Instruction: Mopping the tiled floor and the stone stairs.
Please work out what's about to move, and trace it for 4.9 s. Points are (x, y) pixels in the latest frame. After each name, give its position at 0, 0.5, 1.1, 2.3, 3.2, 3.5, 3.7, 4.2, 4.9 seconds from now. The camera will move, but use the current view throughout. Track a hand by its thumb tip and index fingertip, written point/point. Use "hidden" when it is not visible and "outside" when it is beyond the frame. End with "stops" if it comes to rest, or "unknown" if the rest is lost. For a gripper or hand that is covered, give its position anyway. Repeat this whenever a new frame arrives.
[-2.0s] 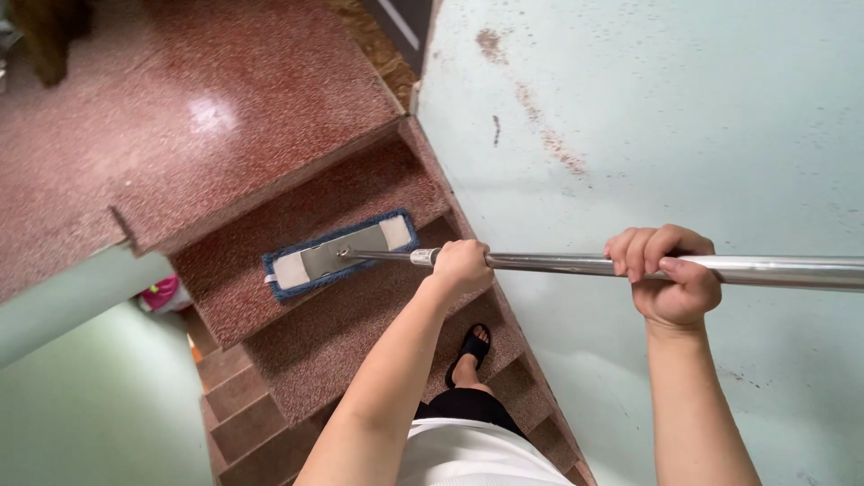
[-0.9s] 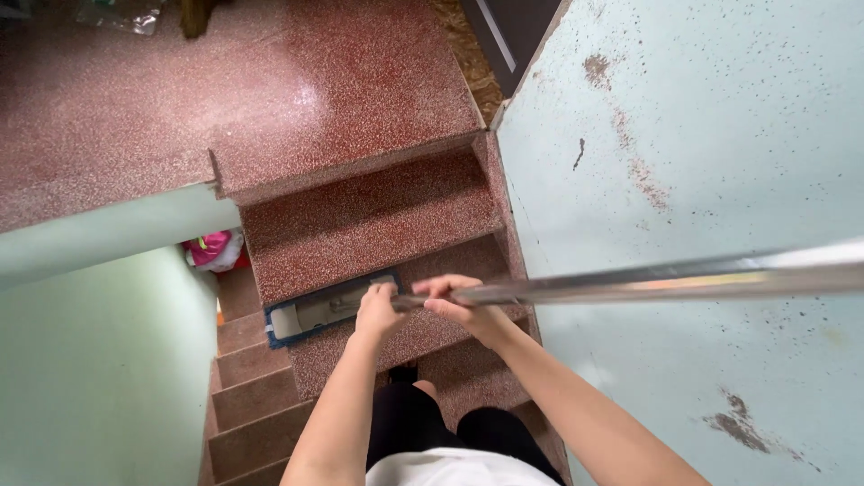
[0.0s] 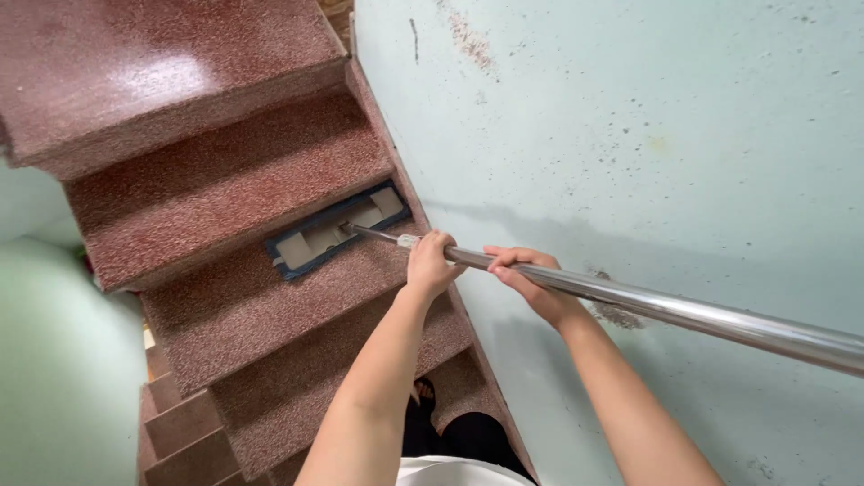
flat mop with blue-edged pad and metal handle: (340, 229) (218, 283) (181, 309) (147, 336) (344, 314) (298, 331) (224, 365) (134, 352) (368, 319)
left hand: (459, 266)/(450, 241) (361, 304)/(358, 301) (346, 317)/(336, 301) (308, 330)/(306, 327) (480, 321)/(478, 316) (451, 329)/(447, 325) (395, 338)/(393, 343) (299, 343)/(296, 329) (498, 326)/(487, 337)
right hand: (497, 271)/(491, 272) (397, 330)/(394, 328) (433, 338)/(434, 340) (382, 369)/(379, 388) (613, 417)/(608, 429) (603, 399)/(593, 411) (518, 365)/(514, 384) (363, 390)/(368, 412) (667, 395)/(660, 422)

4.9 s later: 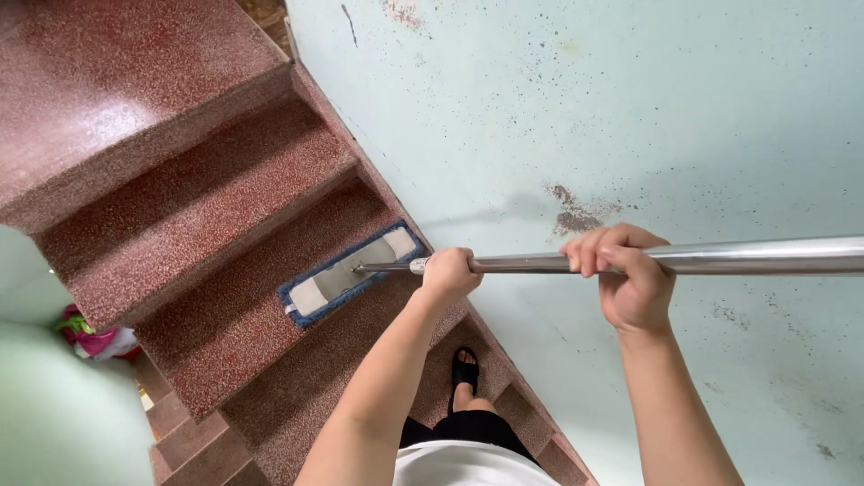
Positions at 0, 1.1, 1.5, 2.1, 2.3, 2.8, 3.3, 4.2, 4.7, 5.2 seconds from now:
flat mop with blue-edged pad and metal handle: (354, 271) (349, 277) (311, 381) (234, 435) (274, 426) (434, 348) (393, 379) (396, 411) (423, 380) outside
left hand: (476, 265)/(469, 278) (453, 263)/(454, 270) (412, 323)/(413, 332) (350, 385)/(345, 381) (381, 361)/(387, 358) (508, 332)/(506, 322) (485, 354)/(484, 354) (469, 375)/(473, 368) (491, 366)/(489, 358) (408, 429)/(408, 421)
right hand: (611, 245)/(610, 269) (582, 207)/(585, 230) (488, 274)/(501, 295) (401, 379)/(412, 390) (461, 354)/(467, 368) (620, 364)/(623, 379) (605, 381)/(609, 394) (587, 449)/(596, 464) (601, 440)/(607, 449) (504, 485)/(506, 485)

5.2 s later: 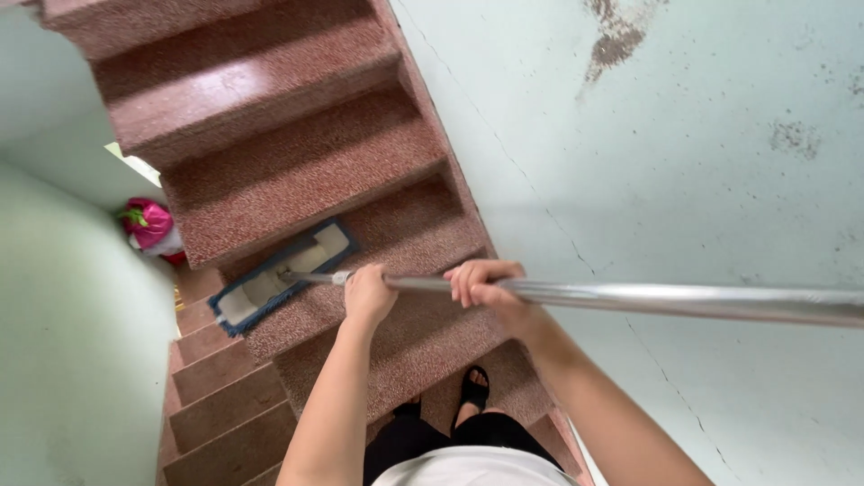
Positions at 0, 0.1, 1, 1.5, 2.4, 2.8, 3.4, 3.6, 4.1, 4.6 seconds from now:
flat mop with blue-edged pad and metal handle: (283, 275) (269, 283) (416, 245) (284, 312) (444, 256) (367, 264) (287, 272) (348, 243) (403, 232) (309, 321)
left hand: (390, 284)/(394, 280) (375, 294)/(376, 286) (526, 262)/(529, 269) (413, 297)/(418, 300) (550, 296)/(554, 303) (480, 291)/(485, 290) (393, 286)/(391, 278) (449, 269)/(452, 261) (512, 281)/(508, 279) (445, 317)/(436, 325)
right hand: (470, 294)/(473, 303) (460, 302)/(463, 313) (666, 272)/(664, 290) (523, 283)/(524, 294) (731, 348)/(726, 353) (627, 302)/(625, 314) (487, 296)/(483, 301) (566, 293)/(559, 296) (643, 314)/(634, 323) (571, 300)/(560, 318)

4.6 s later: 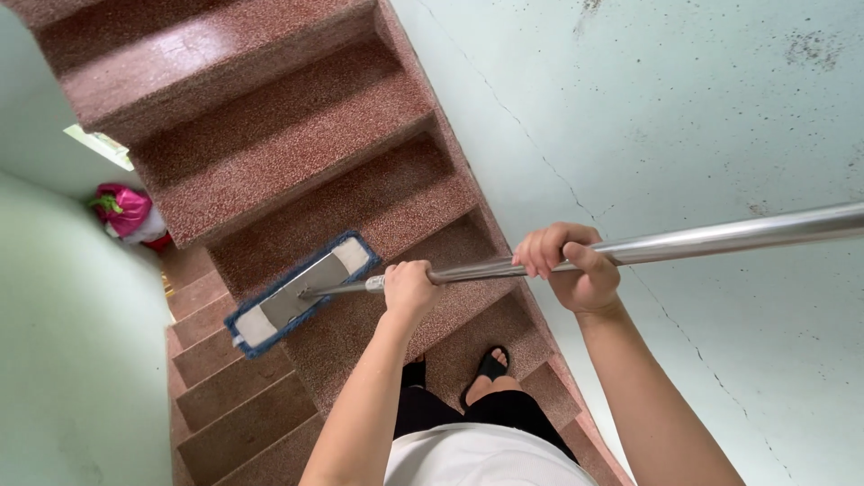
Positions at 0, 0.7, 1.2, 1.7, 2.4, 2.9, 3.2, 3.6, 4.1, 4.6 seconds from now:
flat mop with blue-edged pad and metal handle: (302, 293) (450, 275) (475, 258) (339, 340) (455, 329) (491, 324) (417, 379) (351, 427) (425, 368) (454, 347)
left hand: (441, 279)/(433, 287) (512, 299)/(512, 299) (549, 297)/(547, 294) (425, 356)/(419, 353) (529, 323)/(528, 315) (558, 331)/(558, 325) (494, 360)/(496, 354) (426, 407)/(427, 396) (507, 370)/(514, 365) (537, 357)/(541, 347)
right hand: (573, 247)/(562, 268) (635, 326)/(638, 333) (680, 318)/(678, 323) (513, 368)/(514, 374) (670, 382)/(666, 388) (696, 399)/(692, 403) (620, 410)/(616, 417) (527, 465)/(529, 468) (634, 450)/(635, 458) (670, 446)/(667, 448)

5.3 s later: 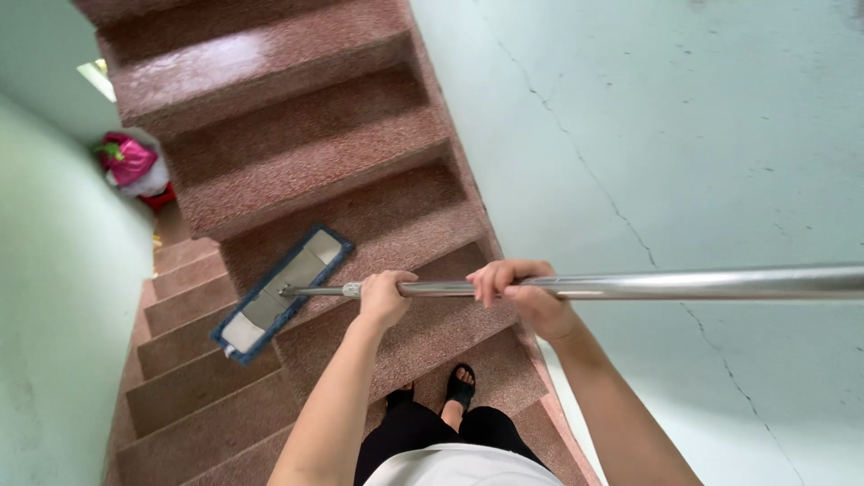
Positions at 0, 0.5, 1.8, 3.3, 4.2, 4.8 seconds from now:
flat mop with blue-edged pad and metal handle: (282, 293) (439, 246) (390, 243) (348, 322) (380, 332) (334, 351)
left hand: (409, 294)/(415, 279) (555, 285)/(568, 283) (513, 279)/(518, 283) (454, 337)/(461, 329) (468, 344)/(467, 343) (423, 370)/(426, 366)
right hand: (510, 295)/(506, 303) (722, 330)/(709, 337) (670, 307)/(661, 315) (542, 335)/(537, 345) (558, 357)/(561, 369) (507, 386)/(507, 396)

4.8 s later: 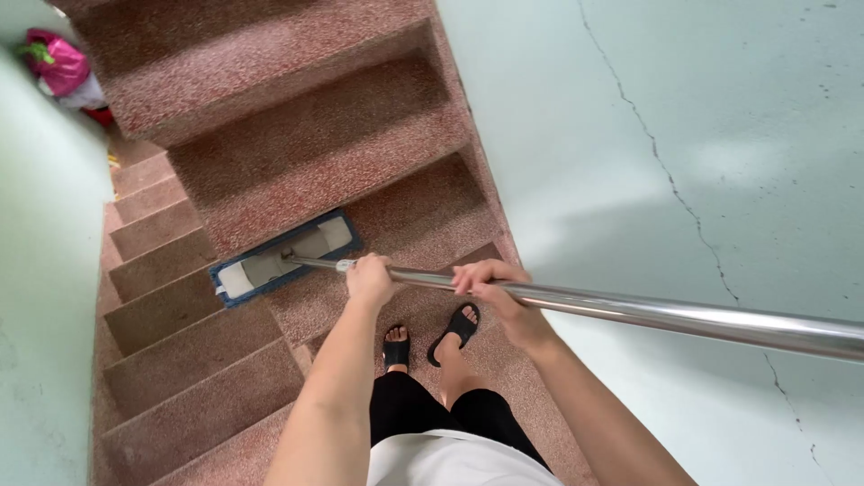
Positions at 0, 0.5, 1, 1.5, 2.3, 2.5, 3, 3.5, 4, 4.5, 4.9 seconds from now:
flat mop with blue-edged pad and metal handle: (286, 257) (420, 193) (330, 262) (276, 335) (499, 332) (464, 350) (347, 412) (477, 361) (456, 361) (361, 433) (381, 392)
left hand: (392, 279)/(395, 275) (512, 241)/(513, 239) (439, 280)/(439, 271) (383, 314)/(379, 301) (583, 332)/(583, 333) (559, 342)/(558, 340) (446, 373)/(441, 370) (568, 361)/(565, 360) (554, 361)/(550, 364) (463, 382)/(461, 381) (472, 383)/(468, 376)
right hand: (474, 287)/(473, 297) (625, 272)/(620, 280) (534, 283)/(538, 297) (464, 336)/(464, 348) (741, 430)/(736, 440) (713, 424)/(708, 429) (556, 417)/(556, 431) outside (707, 473)/(701, 474) (561, 406)/(558, 422) (557, 432)/(554, 441)

